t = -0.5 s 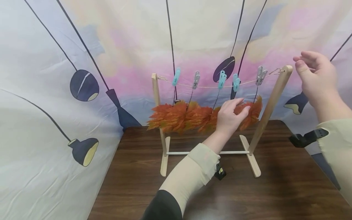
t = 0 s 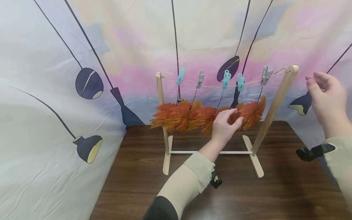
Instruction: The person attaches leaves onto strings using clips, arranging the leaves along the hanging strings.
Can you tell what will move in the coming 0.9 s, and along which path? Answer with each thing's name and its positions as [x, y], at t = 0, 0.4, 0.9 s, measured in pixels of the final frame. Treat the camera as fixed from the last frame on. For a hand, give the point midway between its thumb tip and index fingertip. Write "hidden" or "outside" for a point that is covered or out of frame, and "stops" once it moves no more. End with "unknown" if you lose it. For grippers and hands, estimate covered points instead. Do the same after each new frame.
left hand: [236, 114] [226, 124] [213, 134]
right hand: [310, 75] [302, 97] [291, 128]

